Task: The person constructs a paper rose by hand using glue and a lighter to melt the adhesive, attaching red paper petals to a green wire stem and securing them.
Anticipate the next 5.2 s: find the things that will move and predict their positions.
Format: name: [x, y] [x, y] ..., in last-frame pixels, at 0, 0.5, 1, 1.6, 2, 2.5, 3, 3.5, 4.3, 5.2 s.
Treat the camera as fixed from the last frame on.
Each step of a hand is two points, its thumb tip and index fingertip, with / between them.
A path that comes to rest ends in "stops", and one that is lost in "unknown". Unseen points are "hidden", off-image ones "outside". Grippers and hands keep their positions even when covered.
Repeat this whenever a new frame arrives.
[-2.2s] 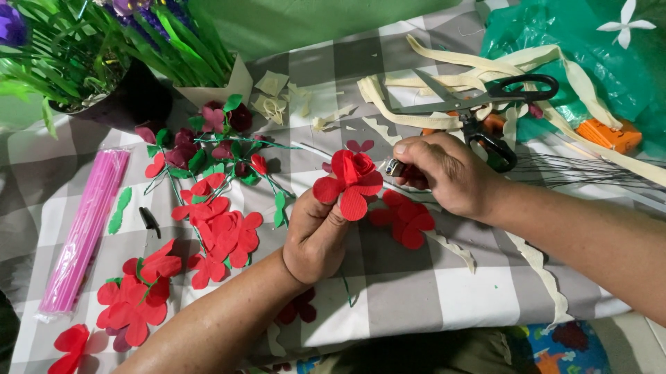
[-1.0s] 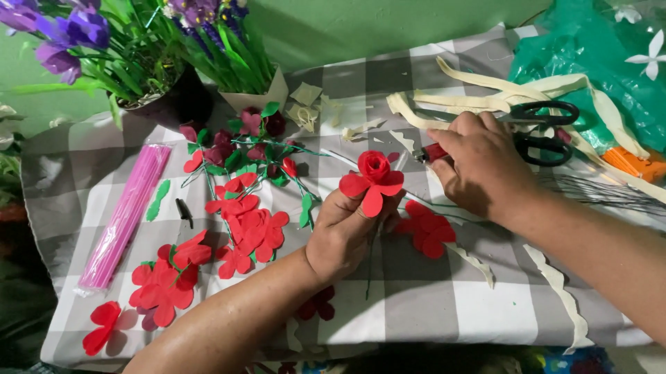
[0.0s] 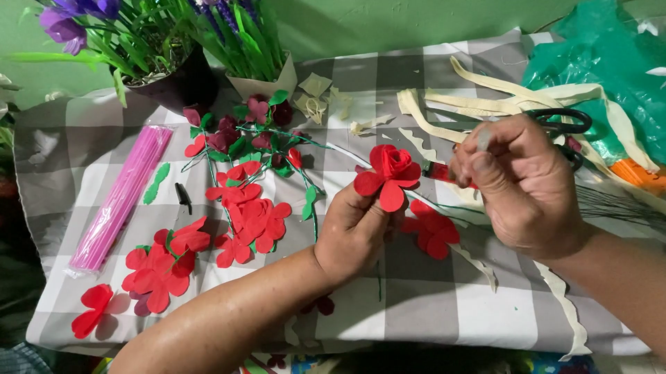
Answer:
red paper rose on green wire stem: [388, 175] [391, 174] [397, 181] [408, 192] [402, 194] [413, 203] [402, 195] [410, 202] stops
translucent glue stick: [483, 141] [430, 185] [430, 187] [445, 188] [460, 177] [445, 195] [470, 178] [441, 198] [468, 249] [483, 209]
left hand: [391, 194]/[391, 217] [386, 192]/[396, 197] [392, 198]/[407, 199] [400, 205]/[411, 212] [400, 208]/[418, 203] [411, 214]/[427, 222] [399, 212]/[415, 207] [410, 216]/[431, 211] [407, 214]/[426, 211] [407, 216]/[424, 213]
right hand: [476, 160]/[474, 156] [448, 184]/[444, 172] [444, 186]/[442, 178] [450, 193]/[446, 180] [467, 179]/[457, 171] [453, 198]/[451, 194] [477, 179]/[474, 173] [451, 196]/[458, 197] [418, 221]/[444, 208] [423, 211]/[477, 200]

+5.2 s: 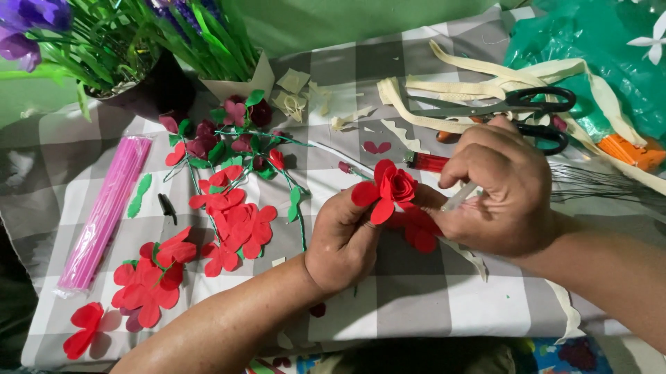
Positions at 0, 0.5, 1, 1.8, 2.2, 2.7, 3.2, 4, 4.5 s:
red paper rose on green wire stem: [387, 190] [392, 190] [387, 192] [404, 190] [433, 163] [429, 194] [430, 182] [414, 196] [371, 173]
translucent glue stick: [460, 196] [457, 204] [458, 205] [446, 164] [495, 120] [484, 154] [491, 153] [455, 194] [458, 154]
left hand: [384, 209]/[402, 204] [381, 212]/[401, 205] [389, 210]/[398, 220] [389, 211]/[394, 222] [392, 201]/[428, 204] [407, 254]/[430, 252] [385, 232]/[389, 244] [393, 214]/[403, 226] [372, 196]/[377, 211]
right hand: [401, 203]/[453, 188] [404, 208]/[417, 182] [401, 210]/[398, 194] [414, 198]/[397, 157] [436, 155]/[435, 141] [432, 195]/[431, 176] [434, 181]/[441, 158] [422, 201]/[425, 175] [462, 164]/[443, 156]

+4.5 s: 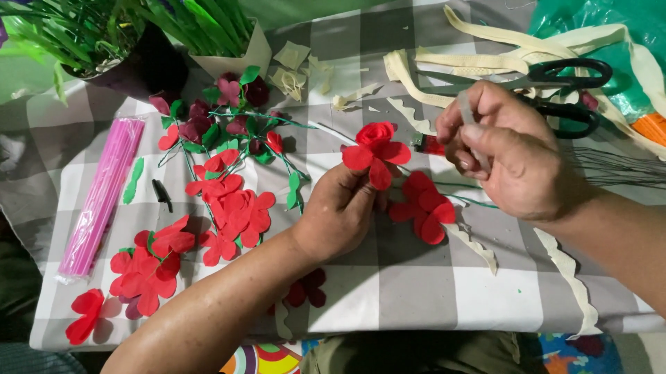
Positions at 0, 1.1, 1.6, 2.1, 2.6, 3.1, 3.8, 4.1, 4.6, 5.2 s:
red paper rose on green wire stem: [376, 152] [369, 159] [364, 159] [372, 166] [380, 175] [380, 176] [380, 175] stops
red lighter: [433, 145] [445, 146] [448, 108] [492, 122] [465, 140] [460, 144] [460, 140] [458, 138] [460, 138] [448, 129]
translucent glue stick: [472, 130] [405, 132] [406, 128] [416, 137] [422, 149] [422, 152] [421, 149] stops
left hand: [376, 176]/[382, 192] [380, 177]/[400, 182] [374, 176]/[390, 177] [382, 182]/[402, 179] [386, 188]/[409, 203] stops
right hand: [477, 141]/[455, 132] [441, 150]/[439, 148] [457, 116]/[466, 123] [487, 86]/[484, 125] [463, 111]/[456, 155] [458, 113]/[450, 158] [460, 110]/[454, 154] [462, 112]/[459, 154] [461, 104]/[453, 148] [465, 115]/[454, 140]

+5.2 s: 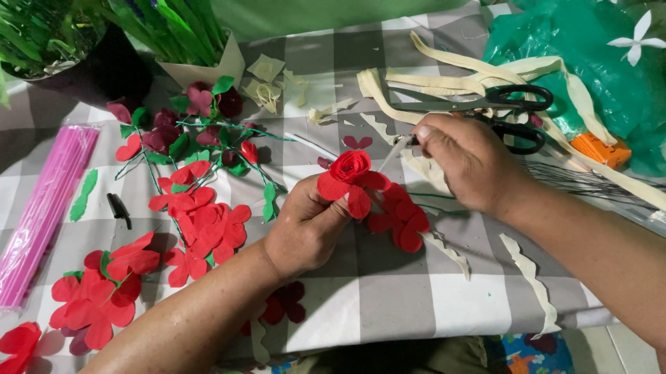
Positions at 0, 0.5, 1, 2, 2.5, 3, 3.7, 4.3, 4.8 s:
red paper rose on green wire stem: [352, 180] [347, 167] [359, 159] [362, 165] [366, 166] [374, 177] [364, 163] [376, 170] [373, 170]
red lighter: [415, 141] [411, 147] [405, 154] stops
translucent glue stick: [391, 155] [386, 146] [444, 145] [414, 156] [412, 170] [417, 173] [438, 167] [398, 177] [411, 171]
left hand: [357, 196]/[378, 209] [354, 186]/[357, 208] [360, 182]/[378, 180] [365, 190]/[388, 171] [366, 187]/[389, 175] [373, 199]/[392, 191] [364, 186]/[386, 164] [369, 194]/[383, 198] [371, 192]/[392, 182]
right hand: [429, 129]/[419, 152] [393, 169]/[383, 166] [425, 162]/[425, 159] [417, 169]/[409, 158] [416, 172]/[416, 160] [417, 176]/[418, 170] [429, 166]/[435, 156] [413, 178]/[414, 173] [425, 171]/[426, 170]

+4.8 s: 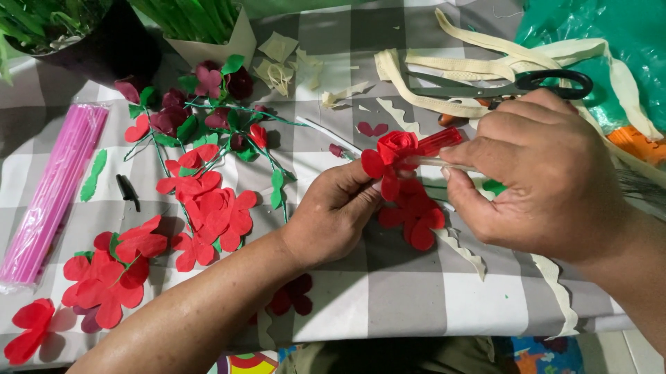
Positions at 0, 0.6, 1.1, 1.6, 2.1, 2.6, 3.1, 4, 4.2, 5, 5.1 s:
red paper rose on green wire stem: [392, 159] [395, 162] [393, 159] [399, 168] [393, 167] [393, 178] [399, 187] [401, 166] [388, 163] [388, 179] [384, 174]
red lighter: [438, 142] [438, 142] [438, 142] [438, 142] [438, 142] [438, 142] [438, 142] [438, 142] [438, 142] [439, 154] [439, 156]
translucent glue stick: [435, 162] [432, 157] [468, 179] [467, 199] [471, 169] [457, 186] [452, 175] [450, 156] [462, 115] [420, 134] [416, 134]
left hand: [389, 183]/[412, 173] [388, 188]/[412, 177] [388, 184]/[416, 174] [396, 193]/[421, 183] [390, 185]/[403, 191] [393, 194]/[410, 200] [370, 197]/[390, 207] [383, 180]/[402, 168] [373, 177]/[396, 172] [391, 190]/[400, 203] [389, 191]/[402, 194]
right hand: [450, 163]/[452, 162] [454, 150]/[448, 153] [445, 163]/[446, 154] [413, 182]/[431, 172] [408, 171]/[446, 163] [402, 194]/[404, 180] [411, 196]/[405, 194] [435, 188]/[422, 142] [468, 133]/[462, 131] [411, 166]/[412, 164] [412, 164]/[404, 164]

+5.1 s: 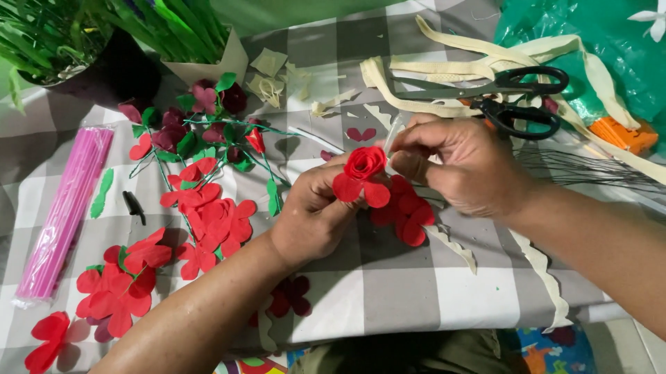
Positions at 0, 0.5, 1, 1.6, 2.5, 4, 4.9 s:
red paper rose on green wire stem: [363, 175] [357, 171] [369, 179] [390, 199] [389, 197] [369, 175] [363, 161]
red lighter: [412, 155] [418, 159] [454, 129] [450, 151] [443, 151] [423, 141] [409, 143]
translucent glue stick: [392, 135] [386, 133] [384, 136] [403, 157] [399, 158] [392, 136] [392, 173]
left hand: [368, 190]/[382, 193] [362, 180]/[381, 187] [365, 183]/[381, 176] [376, 195]/[388, 196] [374, 196]/[391, 196] [363, 186]/[385, 183] [359, 182]/[376, 182]
right hand: [393, 163]/[386, 164] [402, 177]/[406, 159] [456, 102]/[442, 126] [451, 124]/[450, 158] [437, 128]/[425, 157] [413, 162]/[412, 130] [404, 167]/[406, 161]

